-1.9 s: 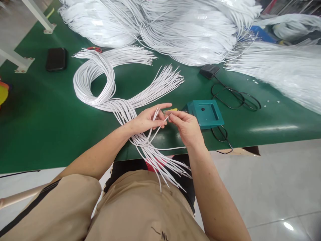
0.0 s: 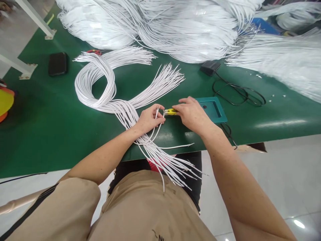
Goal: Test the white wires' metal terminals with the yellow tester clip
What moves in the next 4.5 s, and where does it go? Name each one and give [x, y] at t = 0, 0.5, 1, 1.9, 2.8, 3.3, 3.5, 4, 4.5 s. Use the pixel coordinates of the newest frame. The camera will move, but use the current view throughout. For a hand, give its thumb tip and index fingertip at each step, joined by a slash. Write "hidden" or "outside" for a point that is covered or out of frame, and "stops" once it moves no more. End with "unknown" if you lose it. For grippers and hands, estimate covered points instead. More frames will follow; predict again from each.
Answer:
left hand: [164, 120]/[165, 110] [164, 118]/[163, 106] [165, 120]/[166, 111] [168, 126]/[168, 108] [169, 123]/[172, 105] [168, 121]/[173, 105] [168, 122]/[174, 107] [168, 122]/[173, 110] [165, 118]/[165, 107]
right hand: [180, 110]/[174, 108] [176, 111]/[174, 107] [159, 131]/[160, 140] [166, 113]/[169, 115] [172, 112]/[170, 112] [173, 109]/[169, 110] [170, 112]/[168, 113] [171, 114]/[169, 118] [177, 111]/[174, 112]

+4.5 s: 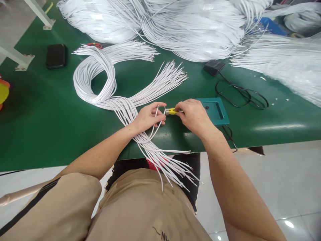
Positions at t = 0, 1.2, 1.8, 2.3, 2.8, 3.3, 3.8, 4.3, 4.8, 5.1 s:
yellow tester clip: [171, 111] [178, 110] [178, 110] [178, 110] [178, 110] [178, 110] [178, 110] [178, 110] [178, 110] [174, 110]
left hand: [166, 117]/[166, 106] [166, 116]/[166, 106] [166, 122]/[168, 102] [170, 120]/[171, 107] [170, 120]/[173, 105] [169, 121]/[177, 111] [168, 121]/[176, 112] [168, 122]/[176, 114] [166, 119]/[175, 113] [167, 120]/[173, 110]
right hand: [179, 111]/[176, 111] [160, 128]/[157, 129] [170, 116]/[166, 121] [173, 112]/[171, 112] [172, 114]/[169, 110] [172, 115]/[172, 116] [169, 116]/[168, 115] [170, 119]/[171, 118] [173, 112]/[171, 116] [172, 112]/[171, 118]

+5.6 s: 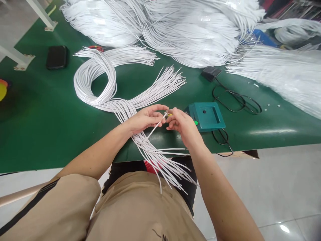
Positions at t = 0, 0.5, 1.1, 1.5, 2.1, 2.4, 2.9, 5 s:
bundle of white wires: [126, 112] [126, 112] [126, 112] [126, 112] [126, 112] [126, 112] [139, 126] hidden
left hand: [164, 120]/[168, 110] [165, 120]/[168, 110] [163, 118]/[164, 109] [163, 120]/[163, 112] [162, 119]/[162, 110] [165, 120]/[166, 114] [177, 168]/[173, 169] unknown
right hand: [170, 109]/[167, 113] [167, 114]/[167, 117] [177, 116]/[174, 115] [180, 114]/[175, 116] [195, 106]/[198, 99] [241, 121]/[237, 121] [234, 125]/[233, 125] [238, 125]/[235, 126]

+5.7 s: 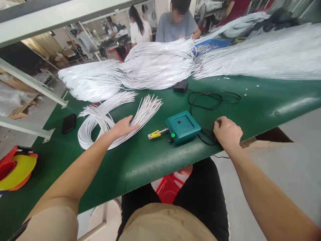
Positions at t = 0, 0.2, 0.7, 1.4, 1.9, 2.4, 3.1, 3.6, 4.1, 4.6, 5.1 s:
bundle of white wires: [130, 127] [131, 128] [126, 124] [121, 124] [122, 122] [91, 120] [119, 166] [110, 160] [118, 151] [126, 149] [127, 148]
left hand: [136, 125]/[130, 115] [140, 133]/[133, 120] [135, 121]/[133, 119] [130, 116]/[129, 116] [133, 118]/[131, 117] [106, 104]/[104, 114] [136, 154]/[141, 152] [130, 147]/[132, 145] [138, 144]/[134, 143] [143, 147]/[140, 148] [145, 142]/[141, 142]
right hand: [218, 122]/[217, 123] [218, 122]/[218, 123] [218, 122]/[217, 122] [219, 122]/[218, 122] [219, 122]/[218, 122] [219, 122]/[217, 122] [133, 141]/[139, 144] [128, 150]/[133, 153] [136, 140]/[141, 139] [138, 138]/[143, 140] [143, 136]/[145, 140]

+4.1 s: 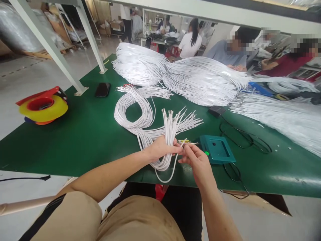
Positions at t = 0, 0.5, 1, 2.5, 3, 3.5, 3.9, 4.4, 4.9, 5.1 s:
left hand: [184, 150]/[176, 146] [183, 154]/[178, 153] [188, 151]/[179, 147] [183, 152]/[182, 142] [177, 147]/[178, 138] [177, 147]/[177, 140] [178, 147]/[177, 141] [179, 146]/[178, 138] [180, 151]/[179, 147] [178, 142]/[176, 142]
right hand: [183, 145]/[181, 145] [180, 143]/[180, 146] [186, 144]/[182, 147] [183, 145]/[180, 149] [190, 142]/[188, 142] [190, 143]/[188, 144] [202, 139]/[203, 132] [168, 171]/[170, 178] [181, 139]/[179, 142] [183, 140]/[183, 146]

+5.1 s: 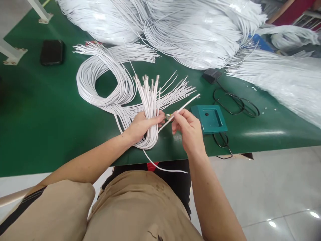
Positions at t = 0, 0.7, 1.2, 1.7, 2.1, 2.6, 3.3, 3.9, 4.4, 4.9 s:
bundle of white wires: [152, 122] [155, 127] [154, 126] [155, 127] [155, 129] [155, 125] [156, 122] [153, 125] [157, 134] [166, 145]
left hand: [166, 117]/[164, 117] [171, 129]/[164, 124] [169, 125]/[162, 121] [170, 127]/[168, 118] [168, 131]/[174, 119] [167, 127]/[170, 115] [168, 124]/[166, 113] [168, 125]/[166, 113] [174, 136]/[174, 122] [181, 154]/[177, 148]
right hand: [172, 113]/[172, 121] [165, 117]/[167, 120] [168, 117]/[165, 118] [170, 118]/[169, 120] [171, 122]/[173, 127] [172, 118]/[169, 122] [182, 116]/[179, 118] [192, 113]/[189, 111] [199, 146]/[194, 156] [194, 176]/[190, 178]

